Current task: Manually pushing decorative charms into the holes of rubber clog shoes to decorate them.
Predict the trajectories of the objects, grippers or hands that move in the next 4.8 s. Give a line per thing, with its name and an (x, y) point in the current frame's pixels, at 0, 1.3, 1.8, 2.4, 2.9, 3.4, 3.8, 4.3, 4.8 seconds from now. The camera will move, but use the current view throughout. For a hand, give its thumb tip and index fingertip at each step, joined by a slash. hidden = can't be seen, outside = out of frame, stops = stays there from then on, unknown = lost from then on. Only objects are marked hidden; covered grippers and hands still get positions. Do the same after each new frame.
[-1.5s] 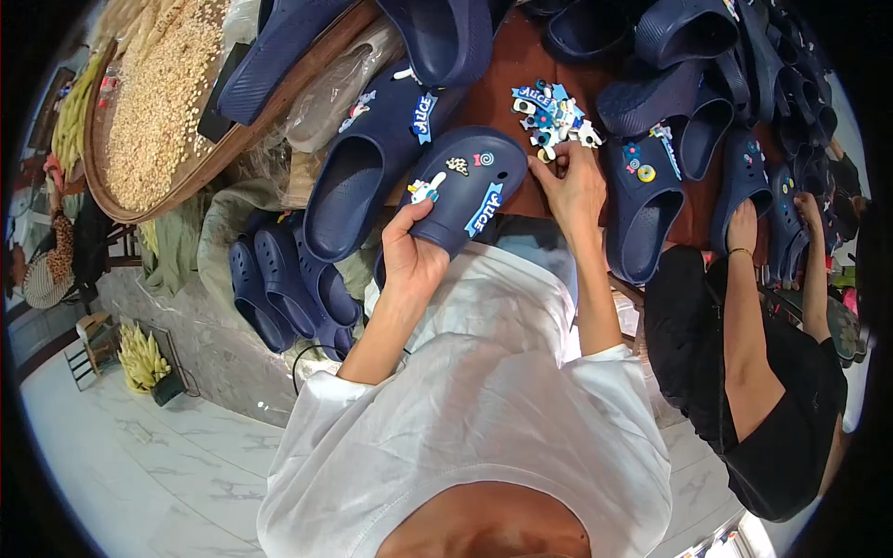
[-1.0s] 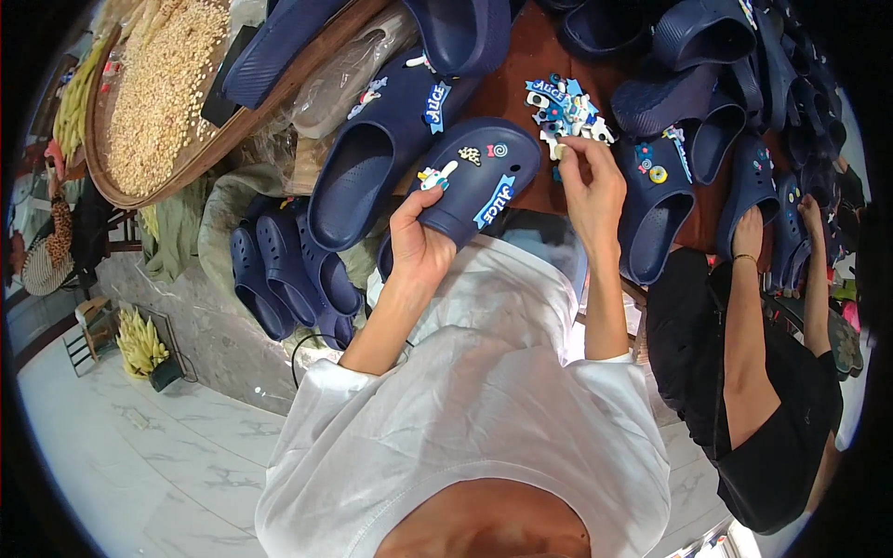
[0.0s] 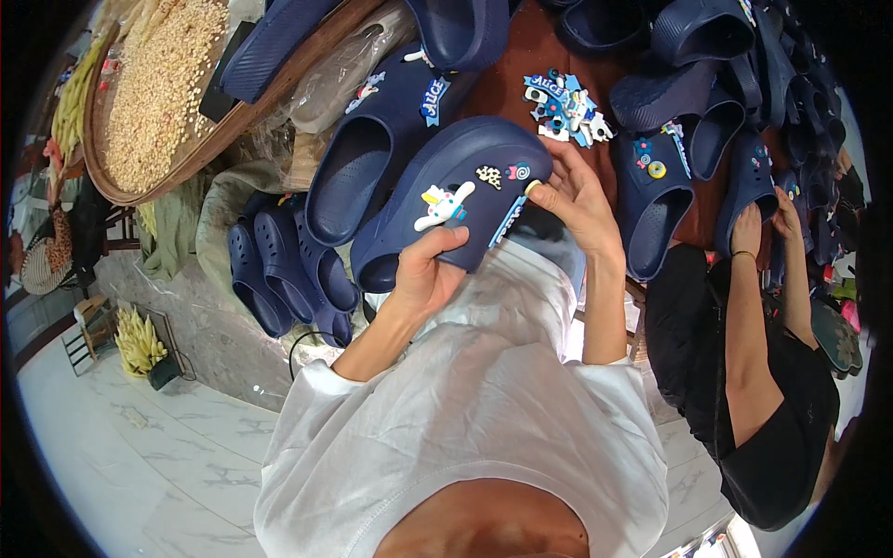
navy clog shoe: (452, 198) (453, 197) (527, 124) (565, 8) stops
navy clog shoe: hidden hidden hidden hidden hidden hidden (244, 284) (272, 302) (217, 250)
round yellow charm: (532, 188) (527, 193) (586, 104) outside hidden hidden hidden hidden hidden
left hand: (458, 232)/(475, 193) (460, 261)/(468, 194) (517, 183)/(514, 143) (581, 9)/(583, 16) outside (351, 120)/(359, 77) (241, 254)/(225, 258) (261, 265)/(262, 283) (189, 307)/(199, 274)
right hand: (528, 190)/(534, 141) (520, 198)/(535, 138) (588, 109)/(603, 77) (556, 179)/(561, 159) (546, 195)/(547, 181) (528, 192)/(525, 178) (527, 188)/(525, 175) (522, 189)/(518, 177) (564, 164)/(569, 149)

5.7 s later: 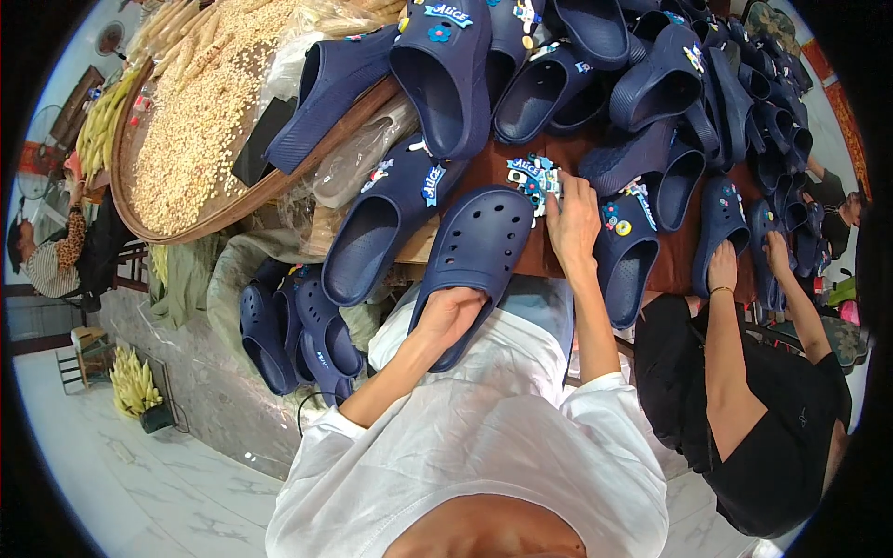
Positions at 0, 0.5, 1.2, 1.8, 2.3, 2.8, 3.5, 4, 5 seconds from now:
navy clog shoe: (472, 265) (464, 253) (440, 281) (438, 285) (421, 302) (440, 282) (454, 277) (459, 270) (459, 262)
white puppy charm with blue hat: (554, 187) (499, 206) (508, 239) (496, 245) (493, 265) (499, 244) (491, 238) (491, 227) (491, 215)
blue Alice banner charm: (525, 169) (525, 169) (525, 169) (525, 169) (525, 169) (525, 169) (525, 169) (525, 169) (532, 186)
left hand: (474, 289)/(481, 269) (462, 219)/(488, 208) (454, 242)/(482, 229) (444, 253)/(476, 241) unknown
right hand: (554, 196)/(562, 174) (511, 220)/(509, 195) (510, 254)/(509, 223) (501, 256)/(502, 229) (495, 270)/(491, 229) (507, 250)/(506, 214) (498, 234)/(500, 210) (501, 225)/(501, 200) (542, 200)/(547, 189)

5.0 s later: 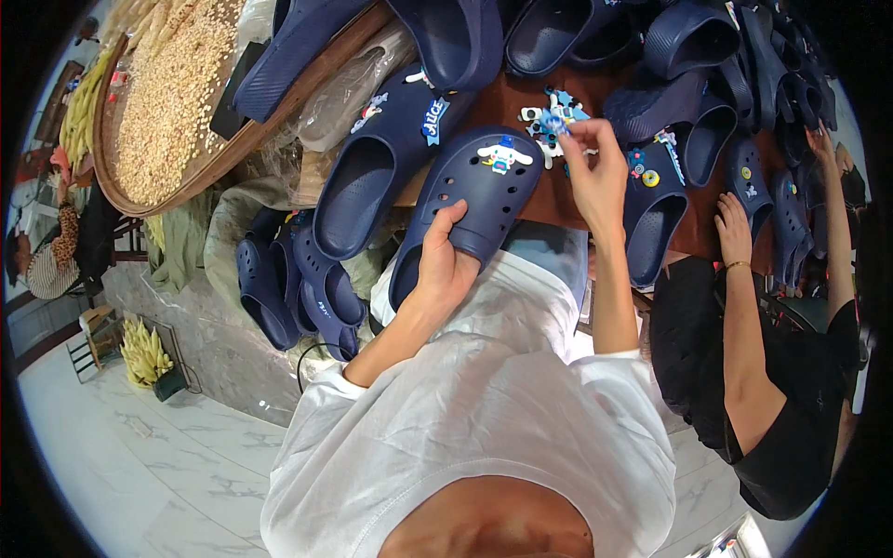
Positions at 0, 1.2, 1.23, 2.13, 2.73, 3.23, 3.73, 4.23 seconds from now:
navy clog shoe: (467, 206) (466, 207) (467, 207) (467, 200) (461, 210) (460, 213) (454, 219) (456, 222)
blue Alice banner charm: (553, 124) (511, 217) (513, 217) (495, 212) (499, 212) (498, 210) (504, 221) (509, 222)
left hand: (462, 203)/(473, 187) (454, 216)/(485, 202) (453, 216)/(484, 201) (435, 206)/(465, 194) (459, 216)/(469, 194) (459, 215)/(470, 191) (474, 236)/(481, 221) (480, 249)/(486, 256)
right hand: (562, 140)/(568, 129) (517, 217)/(519, 221) (517, 217)/(518, 220) (496, 214)/(528, 180) (550, 147)/(561, 133) (536, 176)/(539, 169) (525, 182)/(526, 180) (528, 187)/(528, 183)

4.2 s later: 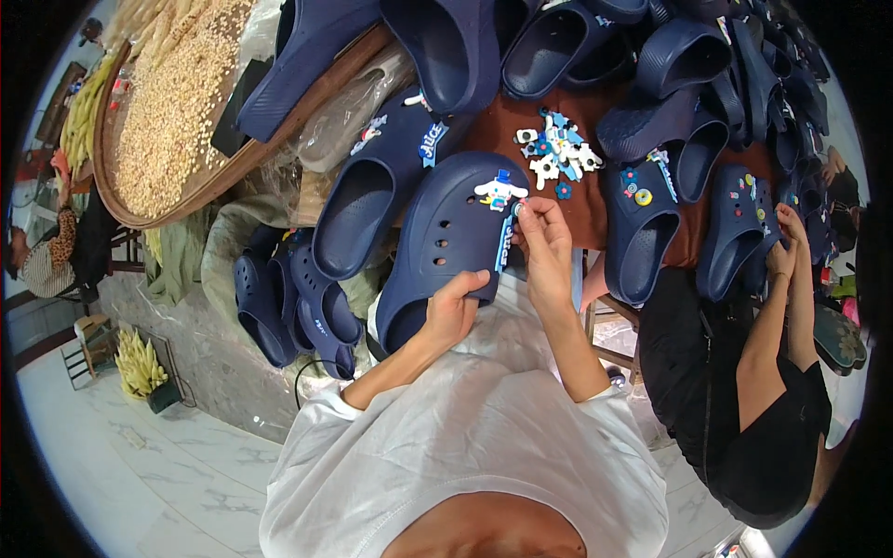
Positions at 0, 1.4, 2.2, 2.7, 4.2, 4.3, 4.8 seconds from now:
navy clog shoe: (452, 244) (453, 255) (459, 252) (460, 245) (462, 258) stops
white puppy charm with blue hat: (500, 190) (511, 208) (506, 206) (494, 193) (536, 237) (539, 240) (538, 247)
blue Alice banner charm: (504, 244) (508, 266) (504, 260) (491, 246) (511, 279) stops
pink and blue lollipop charm: (518, 209) (525, 227) (524, 225) (512, 210) (541, 258) (545, 261) (543, 266)
left hand: (476, 270)/(481, 277) (477, 304)/(485, 279) (470, 280)/(478, 245) (453, 264)/(466, 226) (483, 268)/(488, 238) (484, 270)/(491, 241) (484, 271)/(493, 244)
right hand: (523, 209)/(522, 205) (533, 222)/(531, 179) (531, 210)/(533, 198) (574, 173)/(585, 149) (554, 155)/(555, 146) (548, 162)/(550, 152) (573, 148)/(568, 137)

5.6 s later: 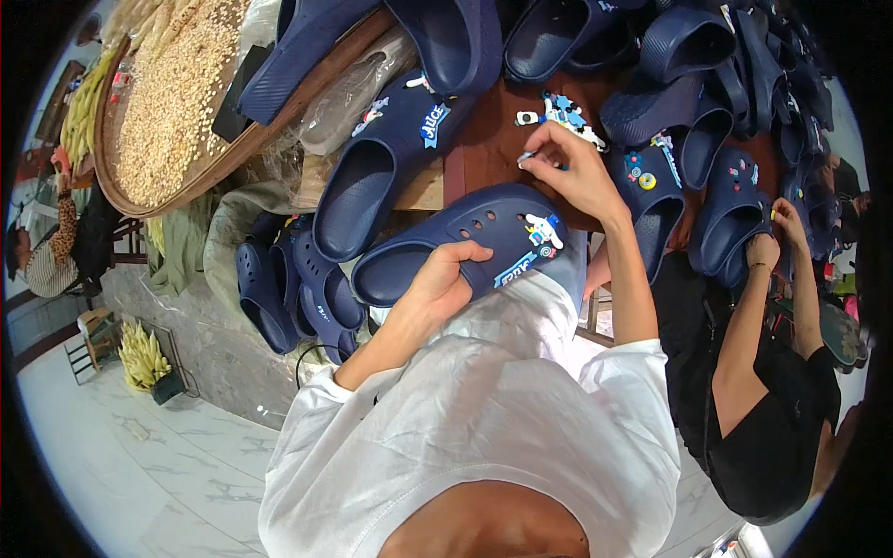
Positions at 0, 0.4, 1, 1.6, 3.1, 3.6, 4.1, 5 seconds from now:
navy clog shoe: (463, 246) (471, 249) (474, 250) (477, 253) (472, 250) (472, 252) (487, 240) (477, 229)
white puppy charm with blue hat: (543, 230) (550, 232) (549, 246) (557, 254) hidden hidden (557, 247) hidden
blue Alice banner charm: (515, 269) (524, 269) (517, 281) (524, 285) (525, 284) (525, 291) (523, 279) (528, 263)
pink and blue lollipop charm: (547, 251) (554, 250) (549, 265) (556, 273) hidden hidden hidden hidden
white puppy charm with blue hat: hidden hidden hidden (526, 187) (504, 246) (503, 242) (500, 226) (500, 214)
small gray-blue mouse charm: (526, 159) (510, 169) hidden hidden hidden hidden hidden hidden
left hand: (489, 250)/(498, 225) (495, 238)/(506, 225) (465, 231)/(492, 230) (468, 224)/(501, 225) (496, 235)/(500, 231) (507, 243)/(501, 230) (497, 227)/(494, 218) (475, 210)/(499, 205)
right hand: (530, 163)/(535, 152) (515, 173)/(519, 159) (573, 143)/(571, 134) (537, 198)/(531, 174) (518, 243)/(506, 227) (521, 239)/(507, 223) (571, 231)/(569, 222) (523, 219)/(526, 192)

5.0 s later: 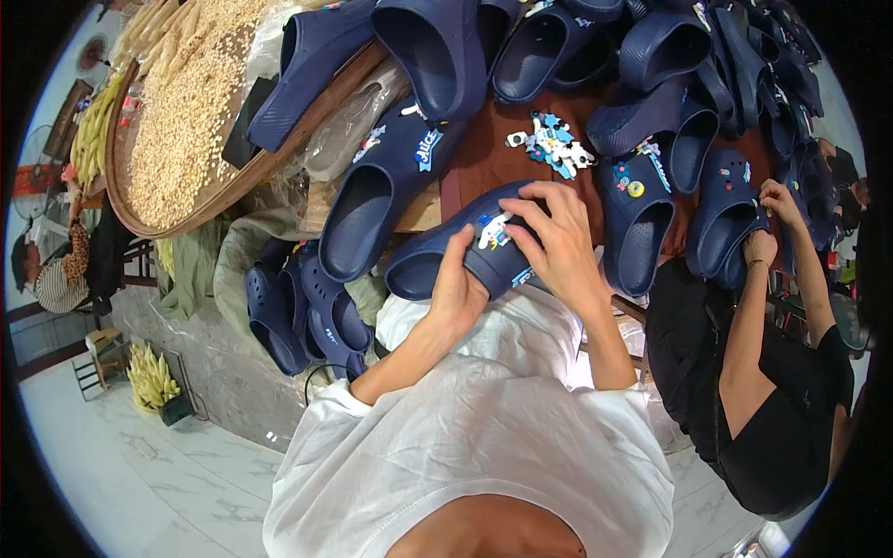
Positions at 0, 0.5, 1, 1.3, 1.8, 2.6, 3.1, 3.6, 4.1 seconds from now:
navy clog shoe: (472, 246) (468, 254) (485, 238) (486, 234) (467, 252) (465, 248) (453, 254) stops
white puppy charm with blue hat: hidden hidden (541, 212) (538, 196) (514, 209) (519, 215) stops
blue Alice banner charm: (523, 276) (519, 279) (524, 258) (528, 247) (508, 258) stops
pink and blue lollipop charm: hidden hidden (551, 230) (543, 228) (529, 224) (536, 231) hidden hidden hidden
white puppy charm with blue hat: (493, 230) (489, 227) (478, 223) (476, 215) (455, 230) (459, 230) (462, 235) (469, 243) (461, 236)
small gray-blue mouse charm: hidden hidden hidden hidden (551, 157) (513, 191) (499, 214) (504, 222) (498, 215)
left hand: (470, 228)/(493, 222) (477, 234)/(490, 230) (467, 225)/(485, 220) (472, 219)/(488, 214) (448, 235)/(465, 227) (437, 235)/(467, 216) (450, 251)/(476, 218) (472, 278)/(485, 238) (465, 252)/(482, 229)
right hand: (514, 233)/(515, 207) (497, 244)/(501, 217) (553, 192)/(555, 180) (534, 206)/(548, 176) (558, 165)/(556, 154) (518, 194)/(518, 181) (507, 217)/(508, 191) (508, 221)/(507, 184) (522, 214)/(525, 195)

